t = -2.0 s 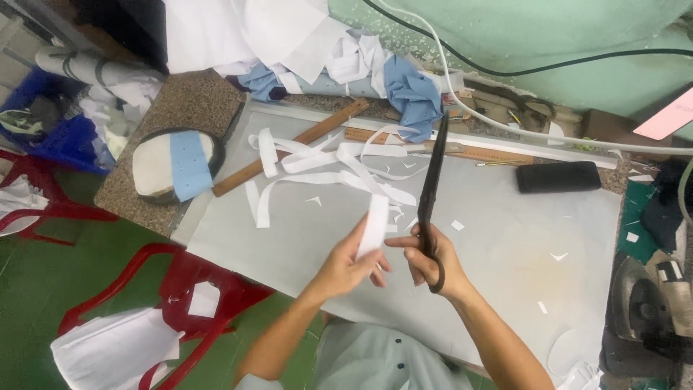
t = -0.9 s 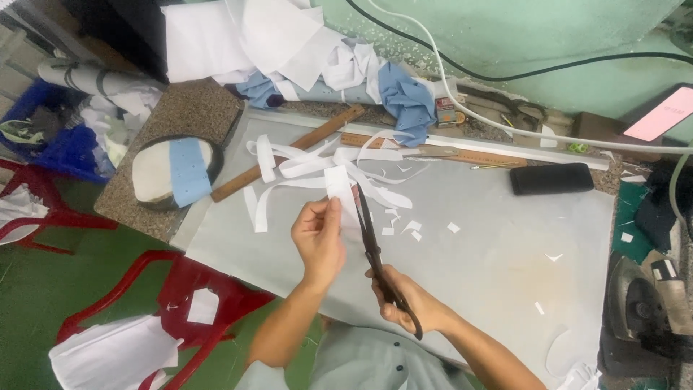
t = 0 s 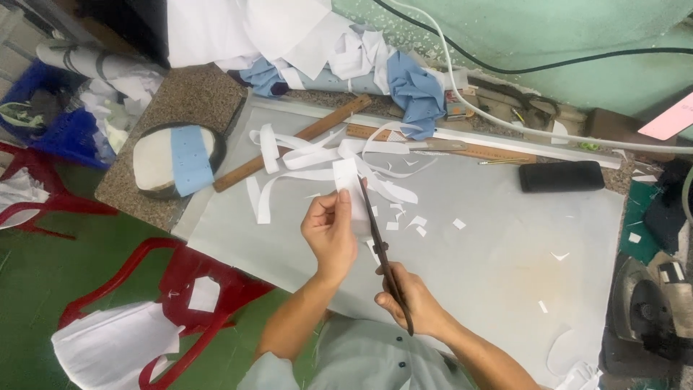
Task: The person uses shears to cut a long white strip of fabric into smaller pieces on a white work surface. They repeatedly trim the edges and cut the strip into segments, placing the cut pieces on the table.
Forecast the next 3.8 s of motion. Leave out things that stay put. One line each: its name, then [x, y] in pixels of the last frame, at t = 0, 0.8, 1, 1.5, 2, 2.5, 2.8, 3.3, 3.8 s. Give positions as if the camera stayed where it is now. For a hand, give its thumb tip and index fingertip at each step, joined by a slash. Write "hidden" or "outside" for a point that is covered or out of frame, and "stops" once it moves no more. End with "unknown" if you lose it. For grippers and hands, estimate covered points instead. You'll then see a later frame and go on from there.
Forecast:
folded white fabric strip: [350, 191] [349, 192] [349, 192] [363, 204] stops
left hand: [342, 196]/[346, 203] [341, 198]/[345, 205] [341, 197]/[345, 204] [355, 206]/[358, 213] [355, 206]/[356, 219] stops

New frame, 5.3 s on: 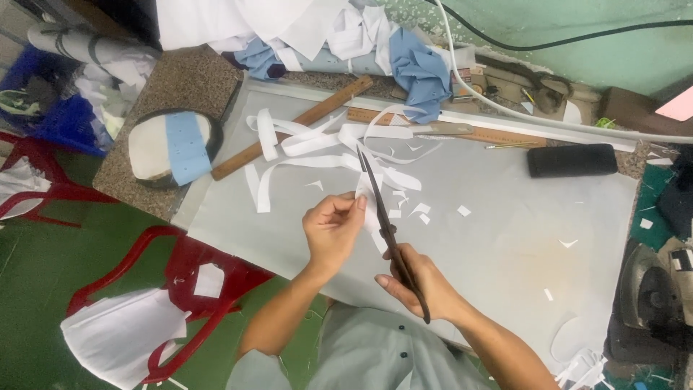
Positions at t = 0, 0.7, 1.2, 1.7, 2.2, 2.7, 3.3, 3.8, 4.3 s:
large dark tailor's shears: [388, 231] [389, 232] [390, 232] [390, 232] [390, 233] [392, 234] [393, 236] [392, 237] [463, 226]
folded white fabric strip: [367, 203] [367, 207] [365, 210] [363, 213] [360, 215] [358, 216] [355, 217] [354, 219] [394, 262]
left hand: [361, 201]/[357, 217] [361, 201]/[357, 215] [362, 202]/[356, 213] [362, 202]/[358, 211] [362, 201]/[356, 211] [363, 201]/[356, 213] [362, 201]/[352, 214] [362, 204]/[354, 215] [393, 235]/[402, 231]
right hand: [380, 278]/[385, 265] [384, 278]/[390, 264] [385, 278]/[391, 264] [386, 277]/[392, 266] [387, 278]/[394, 268] [391, 277]/[396, 270] [391, 279]/[398, 273] [391, 281]/[398, 275] [425, 285]/[440, 257]

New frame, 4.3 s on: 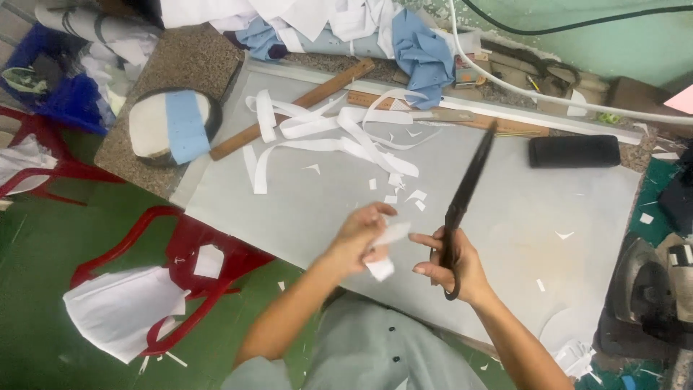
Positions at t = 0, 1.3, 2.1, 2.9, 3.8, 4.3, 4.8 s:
large dark tailor's shears: [457, 211] [353, 215] [405, 203] [394, 235] [448, 287] [446, 303] [430, 292]
folded white fabric strip: [386, 245] [341, 234] stops
left hand: [384, 217]/[395, 214] [362, 312]/[363, 303] [428, 322]/[425, 296] [377, 277]/[361, 250] [400, 291]/[380, 255] stops
right hand: [416, 268]/[432, 241] [365, 251]/[370, 232] [405, 238]/[421, 230] [389, 269]/[409, 246] [460, 323]/[460, 313] [460, 330]/[462, 335] [440, 322]/[445, 324]

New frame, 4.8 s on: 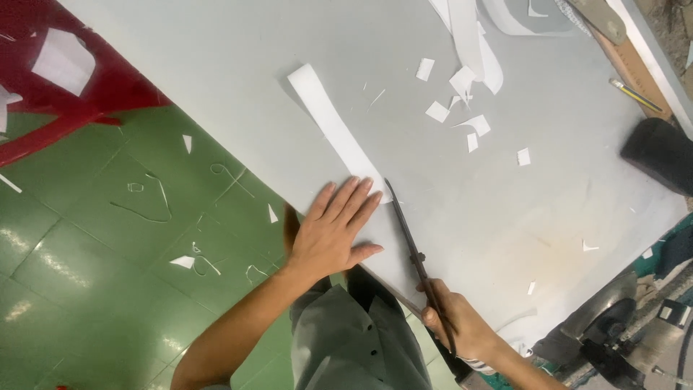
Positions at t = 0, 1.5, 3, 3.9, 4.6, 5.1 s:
large dark tailor's shears: [417, 259] [418, 260] [422, 252] [426, 252] [424, 246] [427, 244]
right hand: [425, 310]/[415, 299] [424, 310]/[417, 301] [429, 303]/[423, 292] [441, 298]/[429, 289] [435, 294]/[431, 285] [437, 292]/[435, 282]

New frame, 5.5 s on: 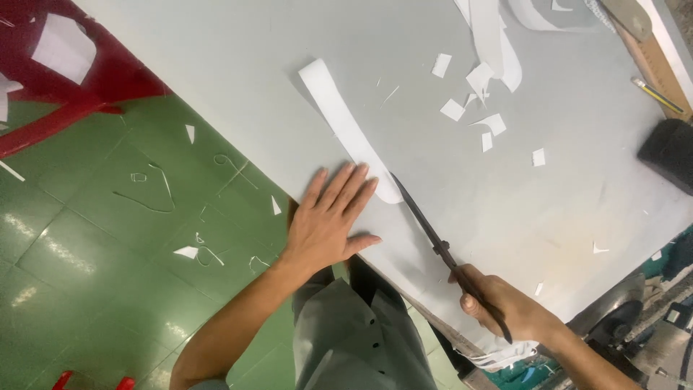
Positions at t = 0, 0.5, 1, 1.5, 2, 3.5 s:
large dark tailor's shears: [441, 247] [430, 234] [430, 231] [426, 227] [431, 222] [421, 148]
left hand: [384, 238]/[375, 177] [385, 234]/[377, 177] [384, 234]/[376, 177] [384, 232]/[372, 173] [385, 232]/[372, 174] [386, 236]/[391, 185]
right hand: [463, 300]/[446, 283] [446, 284]/[436, 272] [443, 281]/[439, 273] [444, 276]/[435, 267] [446, 277]/[436, 264] [394, 197]/[426, 186]

